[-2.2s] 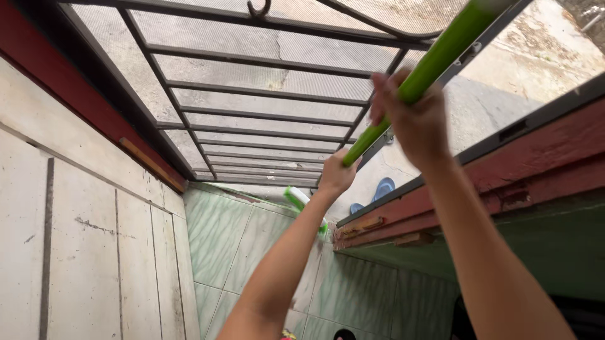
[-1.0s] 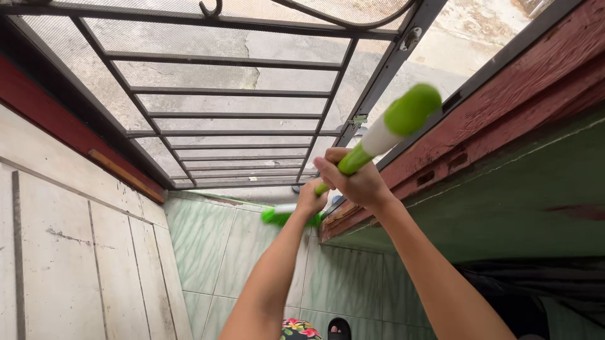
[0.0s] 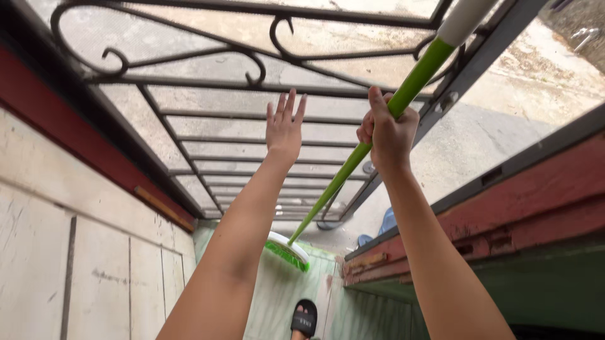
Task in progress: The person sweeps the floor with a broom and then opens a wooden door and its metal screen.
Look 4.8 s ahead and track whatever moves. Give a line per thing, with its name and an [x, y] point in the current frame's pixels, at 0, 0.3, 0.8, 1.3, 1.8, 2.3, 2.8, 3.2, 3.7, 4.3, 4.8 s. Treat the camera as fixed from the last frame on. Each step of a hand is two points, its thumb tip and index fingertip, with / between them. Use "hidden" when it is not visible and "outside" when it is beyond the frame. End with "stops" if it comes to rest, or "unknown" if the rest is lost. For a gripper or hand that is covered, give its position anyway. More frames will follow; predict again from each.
green and white broom: [352, 162] [342, 123] [309, 139] [346, 157] [388, 152] [412, 122] [422, 109] [409, 142] [408, 100] [388, 125] [383, 111]
black metal screen door: [269, 94] [271, 78] [265, 36] stops
left hand: [284, 128]/[305, 95] [279, 120]/[298, 87] [298, 161]/[292, 163] [336, 177]/[334, 180] [381, 179]/[377, 181] [391, 156]/[384, 155] [419, 131]/[413, 132] [396, 172]/[391, 174] [391, 130]/[385, 135] [394, 151]/[389, 153] [393, 146]/[382, 158]
right hand: [374, 85]/[377, 114] [362, 47]/[366, 73] [333, 77]/[343, 99] [365, 99]/[366, 116] [423, 81]/[420, 99] [481, 39]/[467, 63] [447, 56]/[447, 69] [443, 78]/[444, 91] [475, 21]/[475, 38] [390, 68]/[398, 86] outside/[399, 19]

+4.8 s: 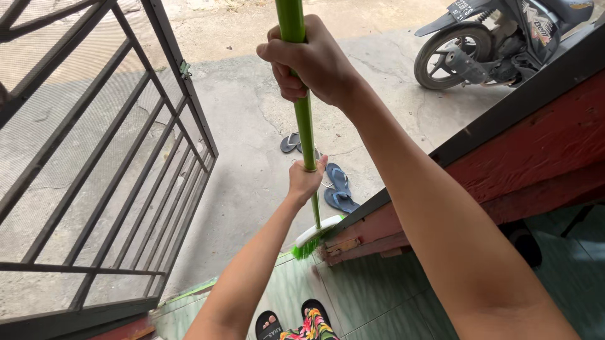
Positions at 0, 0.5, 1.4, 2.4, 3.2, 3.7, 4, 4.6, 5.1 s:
green and white broom: [307, 146] [294, 181] [275, 243] [339, 233] [287, 231] [232, 284] [211, 288] [256, 285] [425, 279]
left hand: [324, 156]/[320, 171] [306, 196]/[294, 205] [270, 237]/[265, 247] [328, 219]/[323, 227] [276, 239]/[267, 248] [231, 252]/[231, 254] [215, 275]/[212, 278] [257, 278]/[258, 281] [389, 262]/[377, 258]
right hand: [258, 53]/[289, 74] [333, 39]/[329, 73] [272, 165]/[299, 182] [341, 221]/[363, 227] [290, 165]/[311, 182] [211, 304]/[237, 302] [194, 246]/[213, 266] [228, 252]/[252, 264] [533, 223]/[548, 252]

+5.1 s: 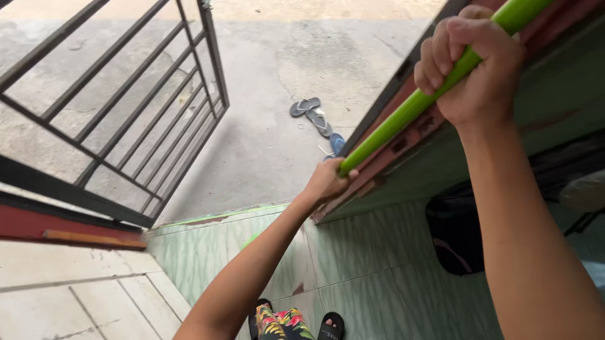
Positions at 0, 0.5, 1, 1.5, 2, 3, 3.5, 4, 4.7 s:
green and white broom: [369, 144] [465, 209] [375, 212] [305, 255] [391, 172] [526, 172] outside stops
black metal screen door: [104, 71] [104, 71] [104, 71] [104, 71] [104, 71] [104, 71] [104, 71] outside outside
left hand: [355, 172]/[346, 170] [453, 217]/[441, 209] [330, 200]/[325, 198] [286, 254]/[288, 247] [352, 175]/[335, 177] [466, 149]/[451, 140] [382, 41]/[367, 53] outside outside
right hand: [442, 36]/[454, 69] [462, 199]/[475, 205] [394, 201]/[404, 210] [278, 218]/[295, 225] [429, 80]/[447, 104] [523, 113]/[530, 121] outside outside outside

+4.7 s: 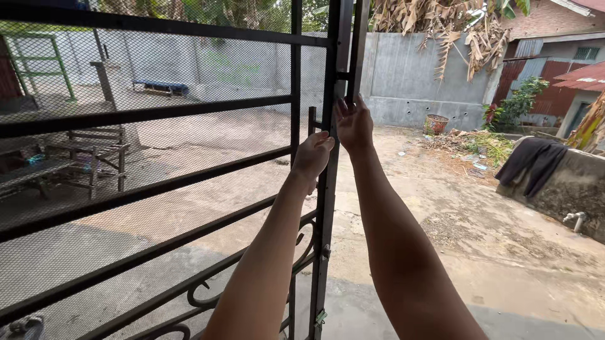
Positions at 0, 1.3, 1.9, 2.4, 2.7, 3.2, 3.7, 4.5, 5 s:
black metal screen door: [180, 184] [278, 315] hidden hidden hidden hidden hidden hidden hidden
left hand: [331, 140]/[328, 135] [572, 171]/[549, 161] outside outside outside outside unknown
right hand: [361, 98]/[351, 96] [573, 115]/[567, 157] outside outside outside unknown

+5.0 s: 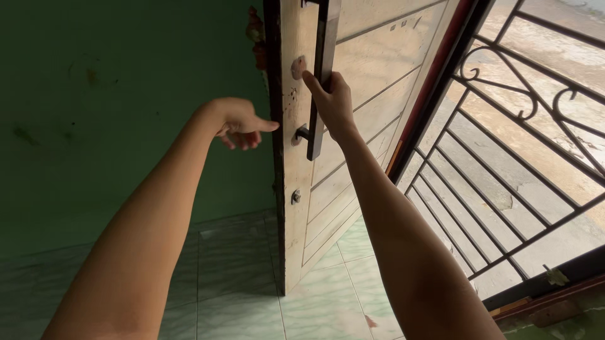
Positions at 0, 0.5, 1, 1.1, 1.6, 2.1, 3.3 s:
wooden door, white and dark red: [354, 99] [379, 136] [581, 170] outside outside outside outside
left hand: [279, 125]/[258, 139] [359, 120]/[360, 130] outside outside outside outside outside
right hand: [308, 73]/[315, 85] [416, 107]/[417, 112] outside outside outside outside outside

